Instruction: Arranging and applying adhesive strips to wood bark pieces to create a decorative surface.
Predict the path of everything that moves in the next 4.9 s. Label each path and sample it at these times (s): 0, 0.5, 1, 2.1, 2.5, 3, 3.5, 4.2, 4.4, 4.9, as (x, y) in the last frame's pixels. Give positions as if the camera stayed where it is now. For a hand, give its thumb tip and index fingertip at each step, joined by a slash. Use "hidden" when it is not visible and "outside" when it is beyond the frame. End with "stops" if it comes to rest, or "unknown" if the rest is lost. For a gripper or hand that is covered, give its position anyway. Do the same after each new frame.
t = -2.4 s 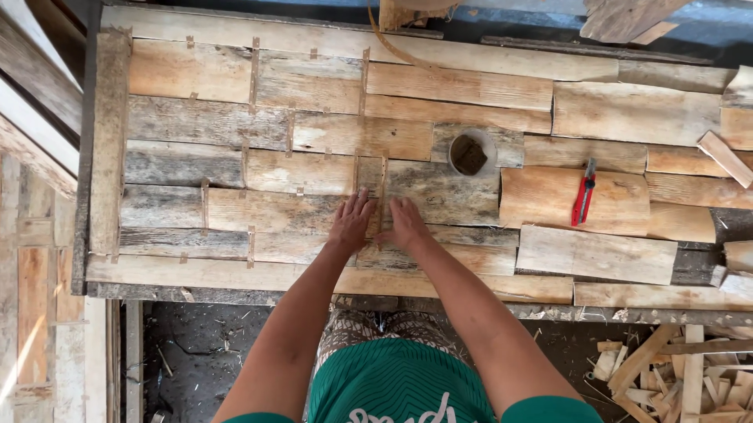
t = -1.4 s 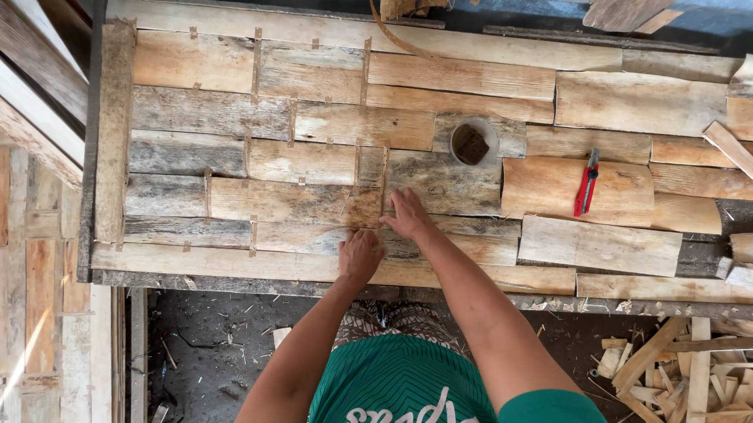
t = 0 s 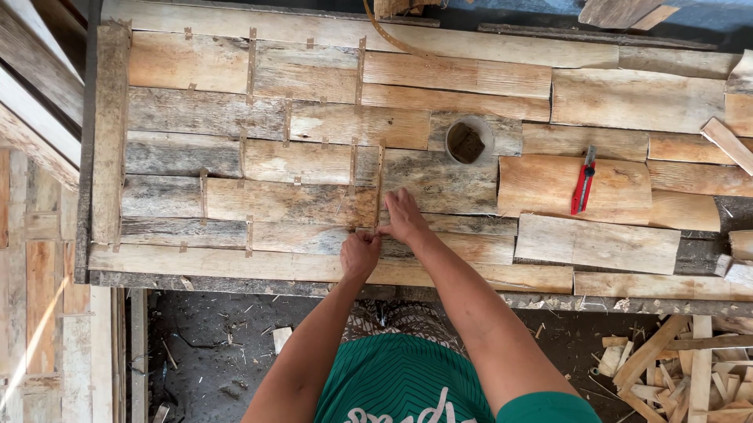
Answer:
left hand: (378, 238)/(372, 241) (376, 238)/(374, 240) (376, 242)/(376, 240) (365, 229)/(365, 220) (371, 210)/(372, 197) (373, 206)/(374, 181) stops
right hand: (378, 232)/(389, 206) (380, 231)/(386, 199) (381, 229)/(387, 195) (381, 191)/(391, 187) (381, 169)/(392, 170) (375, 174)/(397, 180) (375, 171)/(403, 177) (371, 156)/(394, 174) (374, 160)/(396, 176) (372, 151)/(389, 173)

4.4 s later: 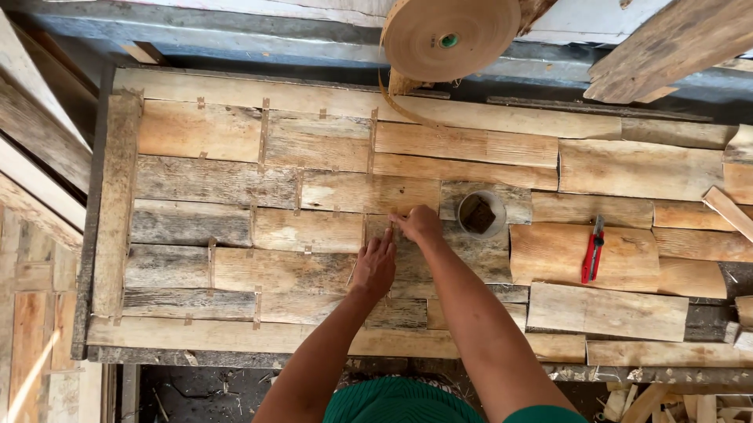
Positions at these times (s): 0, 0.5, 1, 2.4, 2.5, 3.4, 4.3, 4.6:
left hand: (389, 263)/(390, 241) (390, 262)/(391, 240) (389, 259)/(389, 239) (376, 254)/(372, 252) (373, 257)/(371, 253) (377, 298)/(372, 297) (374, 302)/(371, 298) (382, 303)/(379, 300)
right hand: (389, 217)/(412, 233) (388, 210)/(406, 231) (389, 205)/(405, 231) (393, 240)/(415, 246) (390, 247)/(414, 244) (389, 302)/(398, 249) (408, 336)/(416, 296) (410, 334)/(421, 302)

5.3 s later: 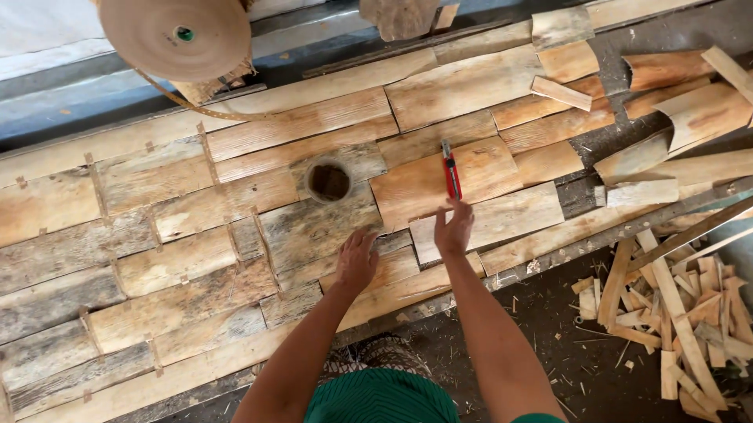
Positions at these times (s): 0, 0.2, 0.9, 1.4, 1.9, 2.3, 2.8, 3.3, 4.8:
red utility knife: (452, 174) (452, 174) (417, 183) (314, 291) (305, 296) (306, 308) (311, 302) (294, 319) (284, 314)
left hand: (376, 252)/(375, 233) (378, 251)/(376, 232) (296, 270)/(295, 266) (263, 304)/(263, 305) (260, 309)/(257, 309) (260, 310)/(256, 308) (272, 326)/(257, 304) (263, 307)/(258, 300) (263, 314)/(257, 300)
right hand: (441, 207)/(447, 199) (449, 195)/(461, 183) (426, 202)/(424, 196) (317, 294)/(316, 285) (312, 306)/(312, 298) (308, 315)/(307, 302) (317, 309)/(318, 299) (306, 322)/(292, 311) (300, 315)/(279, 308)

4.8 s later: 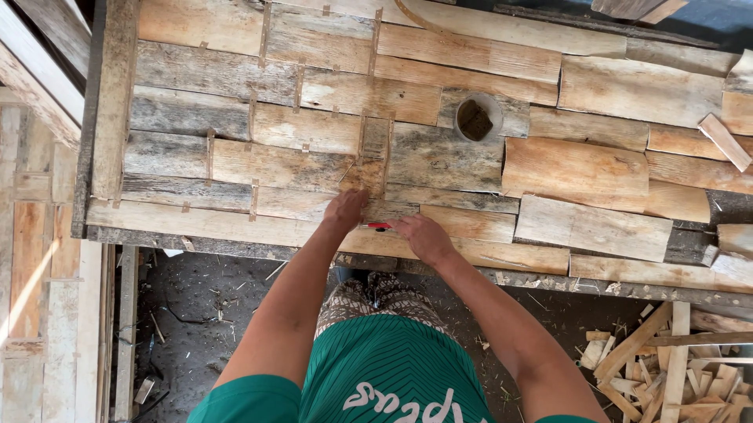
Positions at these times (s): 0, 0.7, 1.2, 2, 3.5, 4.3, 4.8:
red utility knife: (389, 227) (387, 227) (388, 228) (392, 227) (413, 231) (423, 232) (436, 232)
right hand: (406, 233)/(389, 219) (403, 232)/(386, 220) (406, 232)/(389, 218) (412, 234)/(394, 220) (429, 235)/(413, 223) (442, 240)/(424, 224) (452, 238)/(440, 226)

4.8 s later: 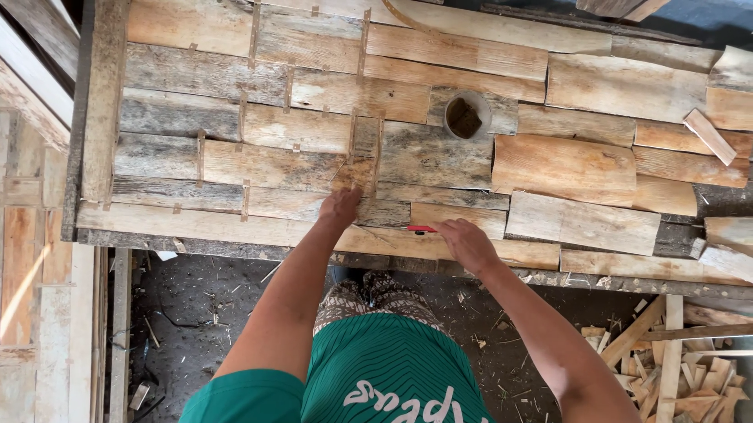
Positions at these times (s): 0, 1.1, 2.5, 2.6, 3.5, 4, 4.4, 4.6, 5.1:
red utility knife: (428, 230) (409, 230) (417, 233) (417, 232) (428, 233) (445, 220) (433, 224) (430, 225) (438, 220)
left hand: (353, 214)/(356, 198) (372, 224)/(354, 194) stops
right hand: (444, 236)/(431, 224) (423, 238)/(409, 222) (437, 240)/(418, 225) (438, 240)/(419, 225) (448, 243)/(431, 228) (456, 229)/(451, 218) (445, 228)/(442, 220) (441, 232)/(438, 224) (451, 227)/(449, 218)

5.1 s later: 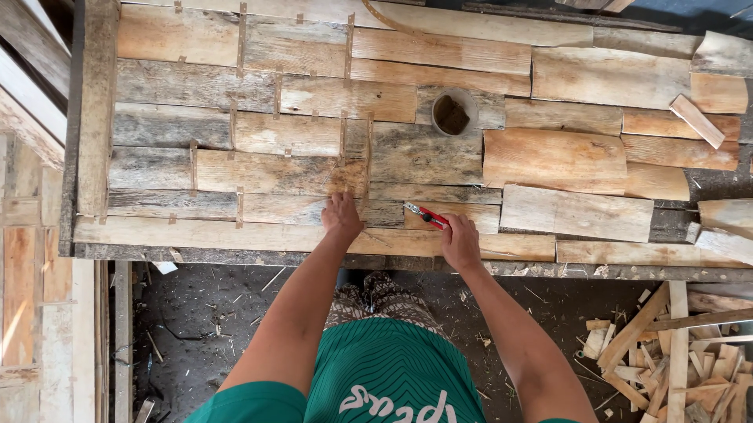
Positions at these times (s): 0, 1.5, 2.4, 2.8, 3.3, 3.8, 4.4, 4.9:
red utility knife: (432, 219) (435, 223) (435, 223) (431, 223) (427, 223) (421, 212) (371, 184) (449, 191)
left hand: (364, 227)/(346, 197) (352, 222)/(352, 197) (350, 218)/(360, 192) (352, 214)/(360, 193) (355, 208)/(360, 194) (358, 201)/(358, 189) (371, 197)/(368, 201) (411, 186)/(407, 179)
right hand: (445, 225)/(442, 216) (397, 230)/(402, 217) (371, 193)/(364, 167) (376, 182)/(365, 159) (418, 226)/(424, 204) (415, 219)/(420, 204) (363, 175)/(370, 172) (446, 176)/(450, 173)

